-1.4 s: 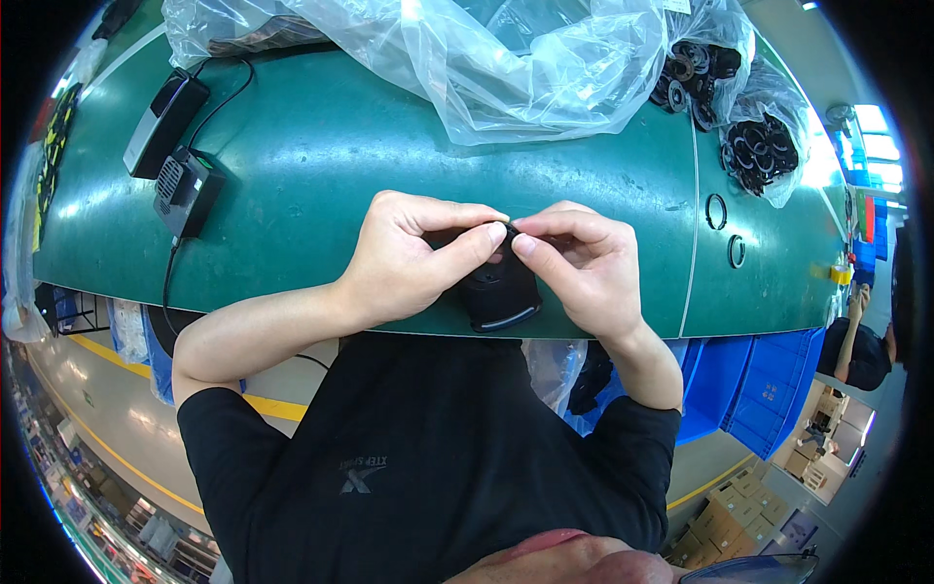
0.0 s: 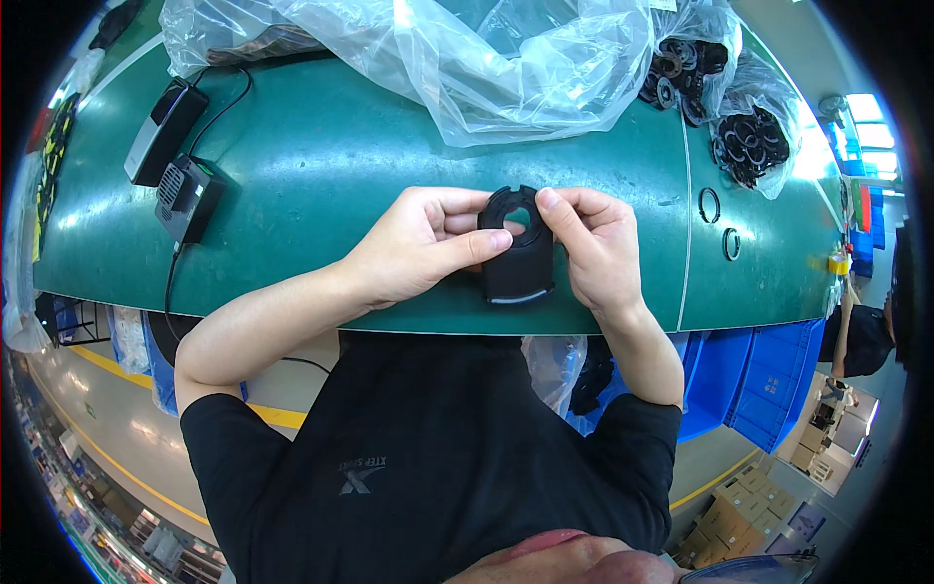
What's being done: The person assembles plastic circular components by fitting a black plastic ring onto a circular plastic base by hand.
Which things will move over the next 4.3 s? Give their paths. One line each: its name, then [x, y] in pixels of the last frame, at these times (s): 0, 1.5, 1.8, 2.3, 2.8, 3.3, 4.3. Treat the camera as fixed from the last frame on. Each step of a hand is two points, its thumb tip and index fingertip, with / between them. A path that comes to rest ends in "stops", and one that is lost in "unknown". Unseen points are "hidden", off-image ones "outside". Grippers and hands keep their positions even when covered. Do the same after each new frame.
black plastic base with fitted ring: [517, 248] [515, 260] [520, 255] [594, 351] [575, 397] hidden hidden
left hand: [501, 219]/[519, 205] [492, 210]/[507, 222] [487, 208]/[509, 211] [481, 235]/[493, 202] [468, 262]/[489, 247] [503, 277]/[519, 263] [420, 126]/[453, 55]
right hand: [537, 200]/[521, 203] [534, 212]/[513, 210] [536, 254]/[525, 231] [603, 351]/[603, 339] [585, 394]/[582, 396] [632, 381]/[625, 370] outside

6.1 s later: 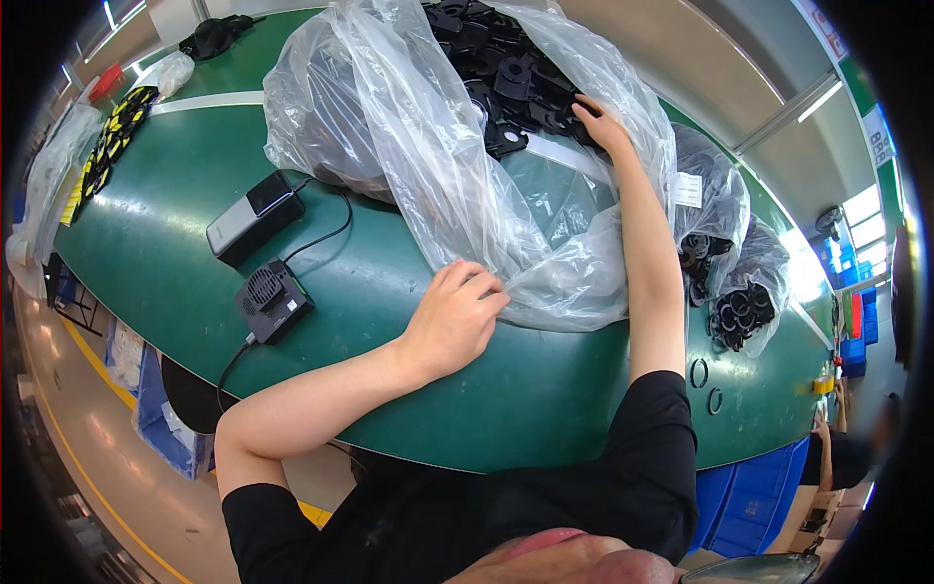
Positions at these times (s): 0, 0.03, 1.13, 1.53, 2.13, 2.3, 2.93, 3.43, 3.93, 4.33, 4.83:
large clear plastic bag of black bases: [470, 161] [473, 160] [461, 152] [470, 159] [454, 147] [456, 146] [454, 152] [469, 156] [478, 154] stops
black plastic base with round hole: hidden hidden hidden hidden hidden hidden hidden hidden hidden [605, 115] [607, 96]
right hand: [573, 104]/[576, 95] [574, 105]/[578, 97] [612, 23]/[583, 22] [635, 44]/[625, 47] [584, 92]/[595, 94] [589, 81]/[586, 81] [588, 54]/[562, 60] [653, 62]/[644, 71] [627, 67]/[638, 43] [601, 135]/[611, 131] [597, 89]/[607, 91]

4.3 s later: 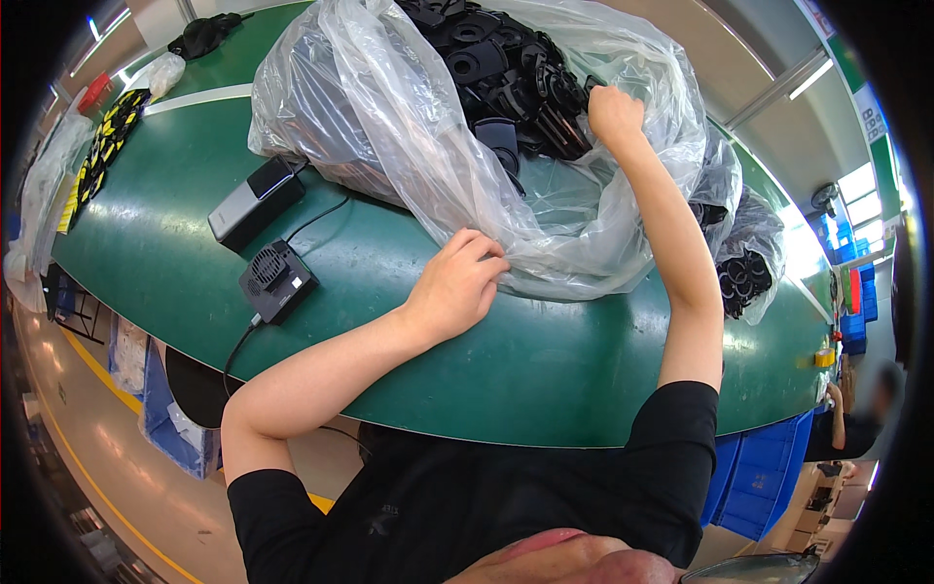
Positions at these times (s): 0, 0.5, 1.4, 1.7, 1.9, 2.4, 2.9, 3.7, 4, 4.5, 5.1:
large clear plastic bag of black bases: [470, 134] [474, 132] [475, 136] [476, 137] [477, 139] [514, 217] stops
black plastic base with round hole: hidden hidden hidden hidden hidden [606, 144] [594, 293] [531, 331] [529, 338] [533, 336] [542, 346]
flat black plastic washer disc: hidden hidden hidden hidden hidden hidden hidden hidden [676, 248] [687, 255] [548, 321]
black plastic base with round hole: [594, 91] [594, 72] [535, 164] [530, 166] [563, 172] stops
right hand: [591, 110]/[600, 106] [585, 66]/[595, 68] [525, 187]/[525, 138] [543, 181]/[540, 144] [554, 172]/[550, 143] [620, 166]/[619, 147] [619, 306]/[629, 265] [549, 361]/[556, 350] [672, 257]/[678, 252] [695, 275]/[694, 272] [568, 333]/[567, 327]

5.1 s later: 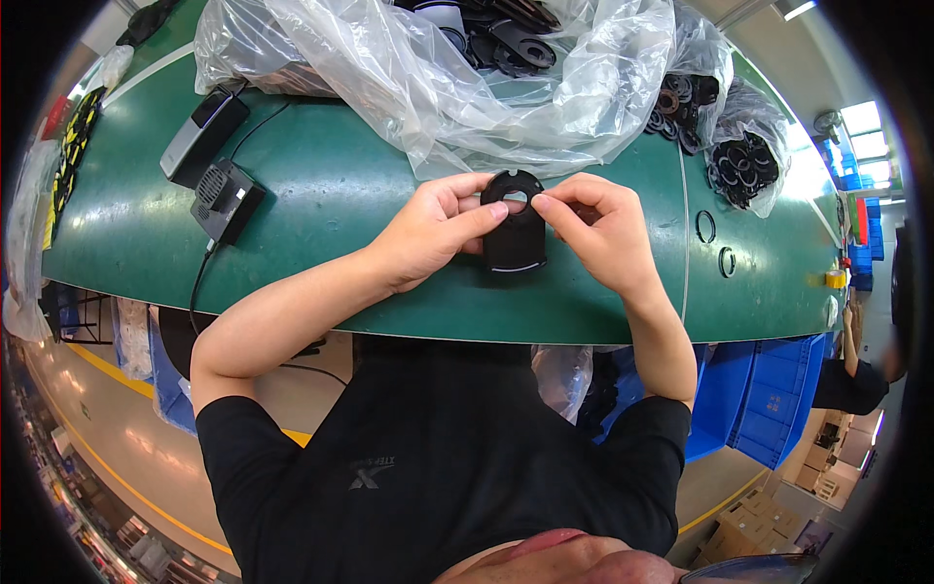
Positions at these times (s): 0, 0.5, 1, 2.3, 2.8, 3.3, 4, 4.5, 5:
black plastic base with round hole: [514, 222] [518, 243] [511, 241] [509, 233] [521, 244] [524, 248] [516, 265] [518, 273] [519, 259]
flat black plastic washer disc: [517, 193] [521, 213] [511, 215] [509, 209] [523, 220] [527, 224] [523, 238] [528, 247] [526, 234]
thin black plastic ring: [705, 226] [705, 226] [705, 224] [609, 248] [577, 231] [529, 215] [525, 228] [525, 237] [524, 227]
left hand: [502, 205]/[520, 187] [513, 217]/[529, 205] [503, 216]/[517, 207] [494, 197]/[514, 199] [507, 213]/[527, 211] [509, 225]/[533, 215] [512, 235]/[530, 234] [513, 244]/[529, 245] [510, 227]/[522, 230]
right hand: [542, 204]/[541, 199] [542, 217]/[542, 203] [696, 222]/[700, 224] [589, 264]/[612, 221] [560, 257]/[592, 200] [523, 251]/[553, 196] [530, 237]/[541, 199] [532, 232]/[527, 223] [534, 228]/[535, 203]

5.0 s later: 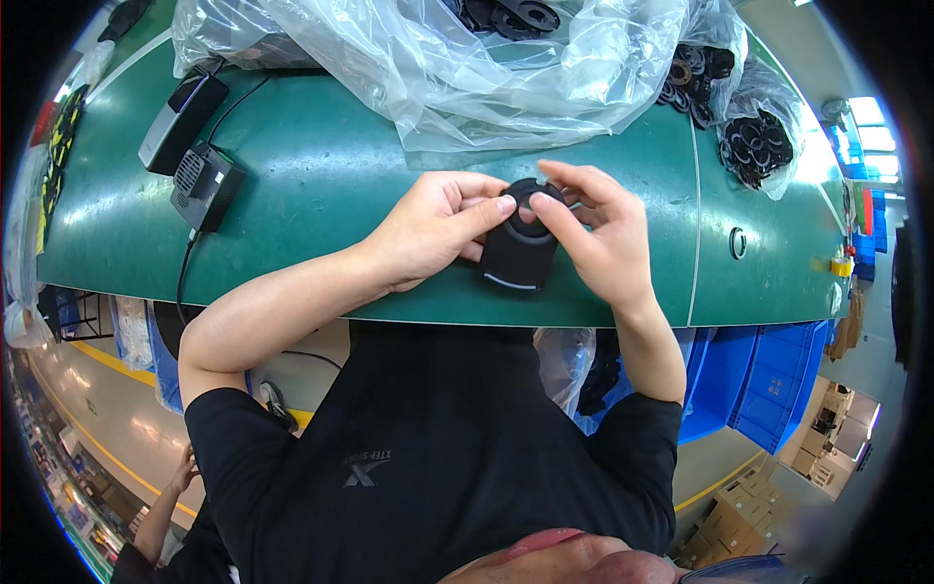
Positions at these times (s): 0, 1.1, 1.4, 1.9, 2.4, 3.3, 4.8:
black plastic base with round hole: [522, 237] [523, 210] [524, 213] [529, 221] [523, 223] [512, 258] [503, 269]
flat black plastic washer disc: [530, 209] [527, 184] [528, 189] [533, 203] [528, 204] [512, 231] [501, 238]
thin black plastic ring: [531, 207] [527, 182] [529, 188] [533, 202] [528, 202] [512, 227] [501, 234]
left hand: [512, 201]/[526, 204] [514, 207]/[528, 184] [511, 208]/[527, 186] [517, 235]/[533, 204] [515, 232]/[524, 206] [513, 224]/[523, 203] [507, 225]/[513, 219]
right hand: [539, 203]/[540, 176] [555, 218]/[563, 188] [546, 221]/[558, 201] [547, 234]/[568, 224] [541, 227]/[586, 152] [536, 237]/[534, 219] [525, 235]/[517, 223]

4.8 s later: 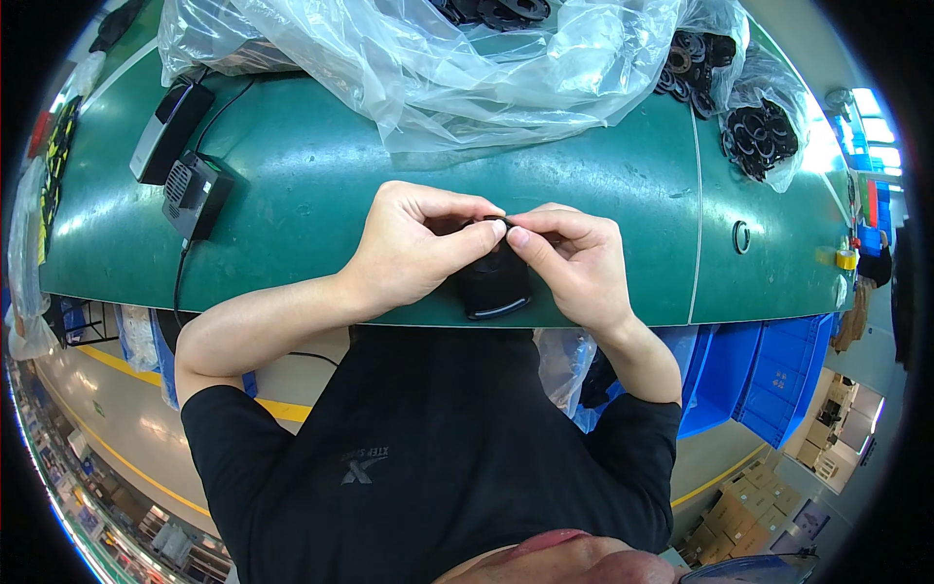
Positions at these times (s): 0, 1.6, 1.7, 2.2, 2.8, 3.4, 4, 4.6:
black plastic base with round hole: [493, 270] [532, 240] [532, 247] [532, 238] [564, 370] [578, 374] hidden hidden
flat black plastic washer disc: [490, 238] [535, 213] [536, 220] [534, 211] [571, 351] hidden hidden hidden
thin black plastic ring: [490, 234] [535, 209] [536, 217] [534, 208] [571, 350] hidden hidden hidden
black plastic base with round hole: [522, 7] [522, 7] [522, 7] [522, 7] [522, 7] [522, 7] [522, 7] outside
left hand: [496, 225]/[503, 218] [512, 225]/[526, 216] [516, 237]/[532, 228] [513, 232]/[528, 216] [479, 241]/[498, 234] [477, 203]/[494, 199] [508, 236]/[527, 237] [508, 239]/[525, 244]
right hand: [516, 234]/[507, 222] [548, 229]/[552, 178] [558, 216]/[554, 180] [554, 233]/[557, 191] [585, 357]/[583, 338] [590, 371]/[589, 372] [671, 318]/[667, 291] [522, 19]/[536, 4]

